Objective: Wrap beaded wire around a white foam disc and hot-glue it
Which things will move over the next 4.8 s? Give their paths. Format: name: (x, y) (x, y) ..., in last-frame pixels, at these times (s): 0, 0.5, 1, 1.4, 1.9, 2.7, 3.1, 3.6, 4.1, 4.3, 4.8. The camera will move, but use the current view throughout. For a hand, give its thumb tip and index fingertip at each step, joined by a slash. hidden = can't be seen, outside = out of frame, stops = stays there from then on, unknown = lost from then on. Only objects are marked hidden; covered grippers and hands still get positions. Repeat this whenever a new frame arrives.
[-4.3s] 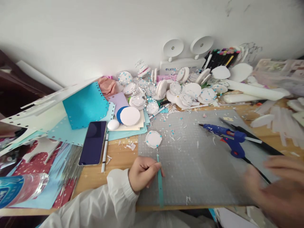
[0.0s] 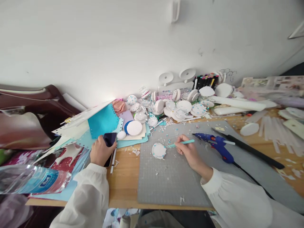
left hand: (115, 141)/(104, 137) (104, 142)/(102, 137) (98, 149)/(101, 144) (97, 151)/(102, 145) (95, 162)/(101, 156) (103, 154)/(106, 146) (99, 156)/(97, 165) (145, 159)/(137, 171) (166, 159)/(162, 140) (163, 158)/(158, 141) (160, 161)/(157, 140)

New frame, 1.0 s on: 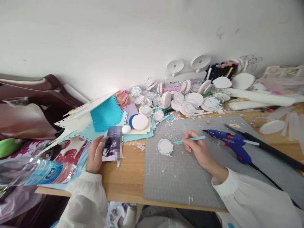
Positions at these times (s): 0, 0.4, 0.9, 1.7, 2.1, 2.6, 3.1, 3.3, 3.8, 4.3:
teal tweezers: (190, 140) (190, 140) (190, 140) (190, 140) (189, 140) (190, 139) (191, 140) (195, 139) (197, 140) (203, 137)
left hand: (101, 143)/(104, 138) (100, 145)/(105, 139) (98, 156)/(105, 150) (106, 148)/(109, 140) (102, 150)/(101, 159) (151, 156)/(143, 169) (174, 155)/(169, 136) (170, 155)/(165, 136) (167, 158)/(163, 136) (165, 160)/(162, 137)
right hand: (183, 138)/(187, 140) (183, 139)/(187, 140) (182, 139)/(187, 140) (182, 139)/(187, 141) (182, 138)/(187, 140) (182, 139)/(187, 140) (184, 138)/(189, 140) (187, 137)/(193, 139) (190, 137)/(194, 140) (197, 136)/(196, 134)

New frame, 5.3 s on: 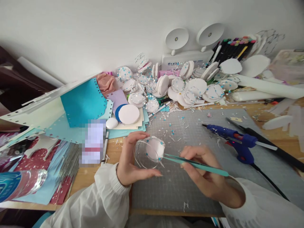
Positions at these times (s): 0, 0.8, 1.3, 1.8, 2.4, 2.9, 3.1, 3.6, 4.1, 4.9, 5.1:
teal tweezers: (196, 165) (195, 154) (199, 169) (194, 158) (194, 155) (188, 155) (188, 155) (187, 155) (188, 151) (191, 156) (187, 160)
white foam disc with beaded wire: (154, 149) (158, 155) (156, 156) (158, 156) (159, 159) (159, 163) (158, 162) (157, 159) (157, 159) (154, 145) (154, 145)
left hand: (160, 179)/(145, 138) (163, 174)/(153, 138) (162, 171)/(152, 139) (163, 174)/(155, 142) (163, 177)/(158, 148) (165, 188)/(165, 149) (165, 187)/(164, 149) (162, 183)/(159, 142) (162, 182)/(157, 145) (156, 161)/(157, 147) (160, 165)/(161, 157)
right hand: (184, 162)/(186, 159) (187, 151)/(189, 151) (187, 166)/(191, 164) (186, 155)/(189, 156) (188, 152)/(190, 154) (183, 152)/(184, 156) (184, 153)/(184, 157) (183, 153)/(184, 156) (185, 151)/(185, 151) (190, 157)/(188, 158) (185, 161)/(185, 161)

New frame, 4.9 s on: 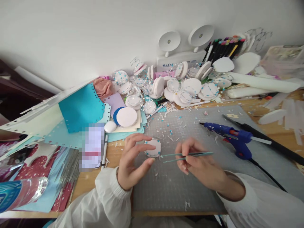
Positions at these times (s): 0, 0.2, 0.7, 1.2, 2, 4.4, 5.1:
blue hot glue gun: (232, 134) (232, 134) (232, 134) (232, 134) (232, 134) hidden (211, 125)
teal tweezers: (188, 156) (184, 159) (184, 163) (186, 167) (193, 157) (147, 223) (154, 188)
left hand: (155, 162)/(155, 148) (159, 166)/(159, 157) (157, 166)/(159, 165) (160, 173)/(160, 174) (159, 170)/(159, 169) (147, 195)/(150, 219) (162, 169)/(159, 191)
right hand: (186, 156)/(186, 157) (183, 160)/(182, 160) (181, 163)/(180, 164) (185, 167)/(183, 169) (191, 157)/(188, 154) unknown

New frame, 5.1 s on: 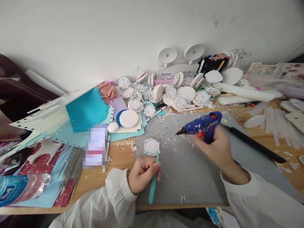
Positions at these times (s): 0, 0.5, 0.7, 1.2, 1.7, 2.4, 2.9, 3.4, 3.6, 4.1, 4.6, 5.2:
blue hot glue gun: (202, 125) (189, 141) (188, 141) (188, 141) (189, 141) (192, 140) (228, 131) (231, 134) stops
teal tweezers: (154, 179) (154, 177) (154, 177) (154, 177) (154, 177) (154, 179) (159, 183) (179, 193) (185, 194) (191, 142) (196, 149) (194, 155)
white foam disc with beaded wire: (152, 147) (152, 147) (152, 147) (152, 147) (152, 147) (152, 147) (152, 147) (152, 147) (152, 147) (152, 147) (155, 154) (156, 159)
left hand: (161, 161)/(158, 182) (162, 162)/(157, 187) (162, 163)/(157, 187) (162, 163)/(157, 187) (163, 164)/(157, 187) (162, 165)/(157, 189) (165, 166)/(164, 190) (179, 167)/(183, 189) (187, 168)/(177, 189) (159, 163)/(157, 133) (158, 164)/(153, 136) (162, 170)/(158, 144)
right hand: (194, 134)/(202, 135) (187, 146)/(192, 148) (187, 146)/(192, 148) (187, 147)/(191, 148) (188, 146)/(192, 148) (187, 144)/(195, 145) (221, 135)/(233, 136) (208, 179)/(219, 185) (190, 186)/(183, 190) (184, 140)/(189, 141) (188, 145)/(195, 148) (185, 152)/(191, 154)

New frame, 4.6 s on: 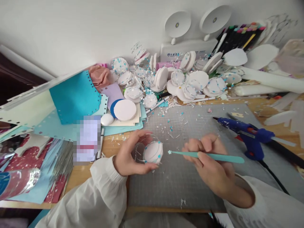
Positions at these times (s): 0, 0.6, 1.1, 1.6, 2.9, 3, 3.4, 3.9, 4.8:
teal tweezers: (207, 156) (203, 163) (202, 162) (200, 162) (221, 126) (213, 123) (194, 128) (191, 129) (187, 131)
white foam disc with beaded wire: (153, 153) (155, 158) (154, 158) (155, 158) (153, 150) (153, 148) (152, 148) (157, 155) (160, 161)
left hand: (156, 168)/(152, 134) (161, 176)/(157, 144) (161, 175)/(157, 144) (162, 177)/(157, 145) (156, 164)/(152, 136) (155, 161)/(152, 135) (156, 161)/(154, 138) (157, 169)/(157, 139) (158, 179)/(160, 144)
right hand: (197, 150)/(206, 154) (192, 158)/(200, 161) (191, 156)/(198, 160) (189, 157)/(194, 160) (210, 123)/(210, 120) (205, 122)/(204, 119) (187, 129)/(187, 130) (185, 129)/(184, 130) (183, 132)/(182, 131)

